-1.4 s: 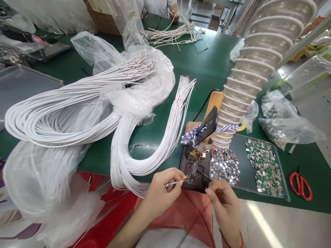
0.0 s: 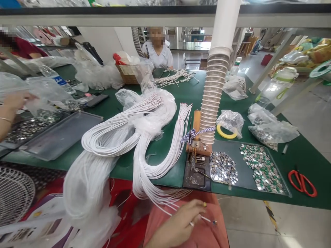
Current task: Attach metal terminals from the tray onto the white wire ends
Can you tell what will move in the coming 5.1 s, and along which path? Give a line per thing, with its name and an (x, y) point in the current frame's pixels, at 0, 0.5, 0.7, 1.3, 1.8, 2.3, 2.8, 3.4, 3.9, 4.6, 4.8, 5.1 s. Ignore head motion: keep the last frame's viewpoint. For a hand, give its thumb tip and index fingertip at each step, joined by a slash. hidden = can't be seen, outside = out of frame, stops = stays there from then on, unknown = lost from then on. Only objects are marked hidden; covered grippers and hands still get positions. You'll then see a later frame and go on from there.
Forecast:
white wire: hidden (192, 210) (185, 203) (194, 202) (192, 199) (193, 194) (192, 202) (190, 197) (186, 189) (185, 184) (183, 182) (186, 187)
left hand: (201, 217)/(210, 220) (198, 213)/(200, 226) (188, 203)/(195, 221) (197, 203)/(194, 224) (192, 197)/(193, 221) (195, 192)/(192, 206) (197, 201)/(189, 219) (195, 196)/(187, 214) (192, 188)/(195, 192) (193, 183)/(193, 191) (189, 180)/(190, 188) (192, 186)/(194, 192)

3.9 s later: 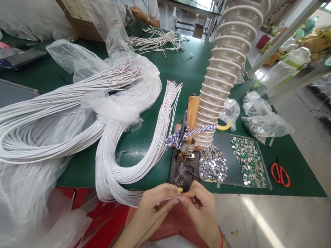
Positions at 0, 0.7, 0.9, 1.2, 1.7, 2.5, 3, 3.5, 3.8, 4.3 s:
white wire: (171, 199) (170, 193) (167, 191) (171, 196) (170, 200) (171, 198) (169, 195) (168, 191) stops
small metal terminal: hidden hidden hidden hidden (219, 174) (201, 190) (184, 193) (181, 190) stops
left hand: (179, 198)/(181, 201) (180, 191)/(180, 200) (176, 192)/(176, 197) (179, 195)/(181, 201) (179, 199)/(184, 204) (181, 196)/(184, 203) (180, 194)/(182, 201) (176, 188)/(177, 199) stops
right hand: (180, 195)/(181, 206) (178, 194)/(182, 203) (178, 194)/(181, 205) (186, 191)/(185, 197) (218, 170)/(220, 178) (202, 187)/(200, 191) (185, 192)/(181, 192) (184, 189)/(180, 191) (184, 189)/(181, 192) (185, 190)/(182, 195)

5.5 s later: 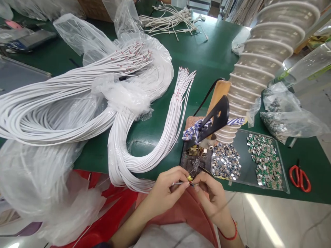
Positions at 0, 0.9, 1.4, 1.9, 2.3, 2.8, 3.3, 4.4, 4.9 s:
left hand: (187, 182)/(188, 190) (187, 181)/(188, 191) (184, 180)/(186, 189) (185, 178)/(187, 189) (185, 179)/(188, 189) (185, 179)/(188, 190) (183, 180)/(186, 190) (184, 177)/(185, 187) (183, 176)/(183, 187)
right hand: (196, 185)/(192, 187) (195, 183)/(191, 185) (204, 180)/(202, 185) (197, 182)/(197, 187) (198, 183)/(198, 188) (196, 182)/(196, 187) (200, 182)/(200, 190) (197, 181)/(197, 188) (193, 179)/(195, 186)

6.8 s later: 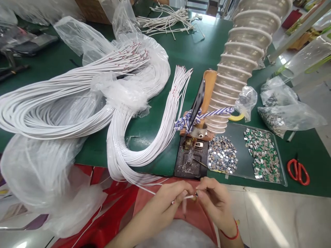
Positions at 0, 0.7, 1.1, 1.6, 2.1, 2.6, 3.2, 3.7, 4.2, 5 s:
white wire: hidden (192, 197) (186, 186) (177, 181) (176, 178) (175, 176) (174, 176) (176, 172) (175, 172) (174, 175)
small metal terminal: hidden hidden hidden hidden (215, 157) (186, 178) (188, 175) (188, 172) (192, 171) (188, 173)
left hand: (188, 190)/(193, 201) (195, 199)/(186, 217) (188, 185)/(194, 190) (186, 182)/(188, 186) (185, 176)/(187, 182) (183, 176)/(184, 184) (180, 174)/(181, 183) (181, 170)/(183, 178) stops
right hand: (199, 191)/(196, 194) (199, 194)/(195, 197) (189, 186)/(188, 190) (209, 161)/(208, 165) (218, 157)/(216, 159) (188, 178)/(187, 179) (196, 172)/(191, 177) (191, 170)/(193, 179) (196, 172)/(196, 179) (192, 177)/(191, 180)

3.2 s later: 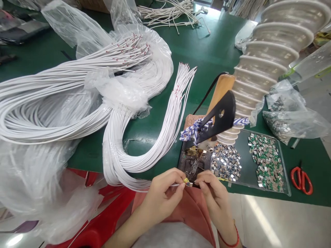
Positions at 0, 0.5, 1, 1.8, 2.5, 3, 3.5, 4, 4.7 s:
white wire: (176, 185) (178, 180) (177, 181) (175, 183) (175, 182) (175, 183) (173, 183) (175, 183) (174, 192)
left hand: (182, 182)/(183, 193) (183, 178)/(185, 187) (182, 179)/(185, 189) (183, 179)/(185, 190) (181, 178)/(185, 188) (182, 179)/(186, 190) (180, 177)/(184, 188) (182, 177)/(187, 187) (180, 189)/(185, 200)
right hand: (200, 181)/(194, 187) (194, 180)/(196, 188) (199, 181)/(199, 189) (194, 185)/(194, 190) (195, 183)/(194, 190) (195, 182)/(196, 190) (192, 183)/(191, 190) (194, 181)/(193, 189) (203, 193)/(202, 200)

